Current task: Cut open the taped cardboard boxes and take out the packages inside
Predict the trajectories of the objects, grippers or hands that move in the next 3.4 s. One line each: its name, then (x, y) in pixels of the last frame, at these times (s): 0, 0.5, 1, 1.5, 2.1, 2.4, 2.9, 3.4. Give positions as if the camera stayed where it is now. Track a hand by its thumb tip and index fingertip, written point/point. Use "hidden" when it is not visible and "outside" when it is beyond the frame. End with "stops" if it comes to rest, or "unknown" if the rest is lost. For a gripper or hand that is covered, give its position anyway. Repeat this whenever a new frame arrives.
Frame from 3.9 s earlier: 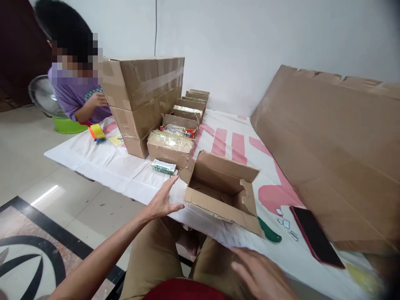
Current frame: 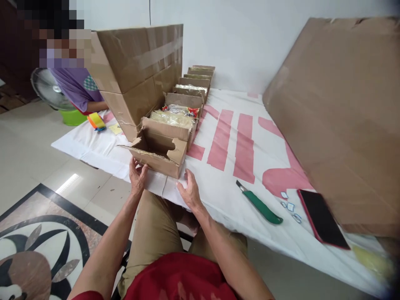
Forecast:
left hand: (146, 164)/(135, 155) (146, 167)/(135, 155) (147, 167)/(136, 156) (146, 167)/(137, 156) (146, 172)/(133, 162) (149, 184)/(134, 172) (126, 186)/(119, 176) (102, 158)/(91, 153)
right hand: (178, 182)/(183, 168) (183, 170)/(181, 165) (186, 167)/(183, 164) (188, 165)/(185, 165) (303, 215)/(296, 215) (295, 218)/(288, 218) (286, 205)/(281, 207) (158, 197)/(150, 185)

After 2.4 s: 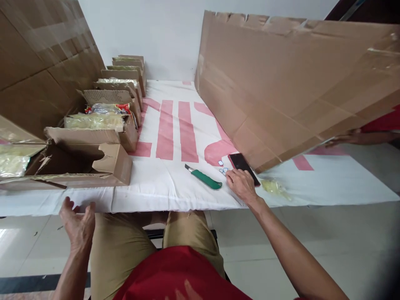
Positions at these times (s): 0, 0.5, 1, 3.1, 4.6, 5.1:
open empty cardboard box: (81, 163) (81, 163) (81, 163) (81, 163) (89, 159) (85, 156)
left hand: (94, 201)/(69, 196) (54, 219)/(37, 211) outside (68, 195)/(40, 186) (115, 179)/(82, 173) (111, 185)/(83, 180)
right hand: (228, 177)/(225, 179) (216, 171)/(215, 174) (103, 214)/(88, 204) (165, 227)/(157, 219) unknown

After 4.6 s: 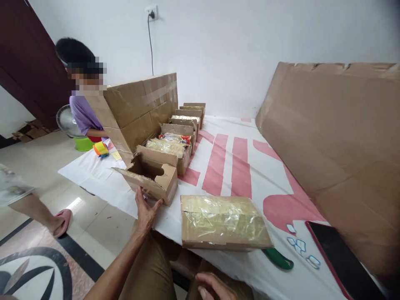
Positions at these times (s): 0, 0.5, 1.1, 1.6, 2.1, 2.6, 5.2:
cardboard box with yellowish tape: (222, 223) (222, 223) (210, 224) (216, 224) (215, 227) (209, 225) (219, 226)
green utility knife: (277, 257) (277, 257) (277, 257) (271, 228) (215, 218) (190, 208) hidden
left hand: (161, 199)/(140, 185) (158, 205)/(140, 191) (176, 214)/(175, 198) (180, 208)/(179, 191) (183, 212)/(188, 194) (183, 213)/(189, 193) (185, 216)/(190, 197)

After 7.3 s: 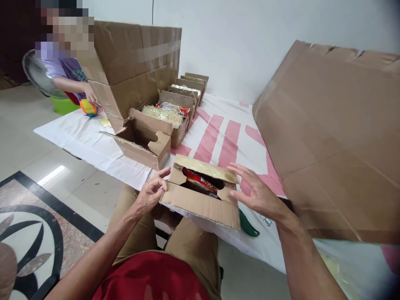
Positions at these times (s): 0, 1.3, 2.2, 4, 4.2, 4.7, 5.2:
cardboard box with yellowish tape: (202, 192) (217, 154) stops
red snack packet: (201, 182) (219, 160) hidden (190, 99) (140, 183) (138, 160) (140, 161)
left hand: (168, 186)/(165, 192) (171, 187)/(167, 175) (191, 168)/(182, 158) (72, 79)/(89, 74) (101, 179)/(107, 169) (120, 154)/(117, 151) (118, 164)/(112, 153)
right hand: (230, 185)/(224, 170) (243, 164)/(236, 166) unknown

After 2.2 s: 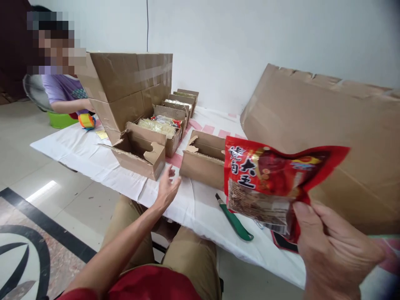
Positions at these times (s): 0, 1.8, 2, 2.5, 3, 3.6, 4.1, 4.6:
red snack packet: hidden (172, 119) (136, 189) (134, 169) (136, 170) (137, 169) (144, 169) (143, 170)
left hand: (184, 174)/(176, 165) (89, 107)/(98, 100) (101, 185)/(105, 177) (117, 164)/(113, 161) (114, 173)/(109, 163) (133, 179)/(122, 161) (137, 178)/(128, 160) (138, 178)/(129, 160)

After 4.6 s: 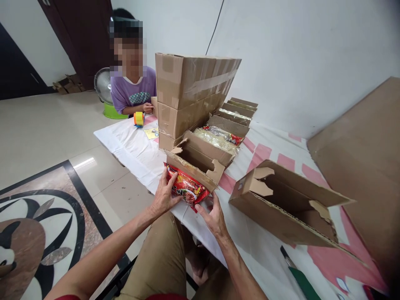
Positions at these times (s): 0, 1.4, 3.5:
open empty cardboard box: (197, 163) (205, 149) (204, 151)
red snack packet: (187, 187) (198, 174) (192, 173)
left hand: (180, 195)/(176, 173) (192, 181)/(188, 162) unknown
right hand: (196, 204)/(208, 187) (204, 188)/(214, 176) unknown

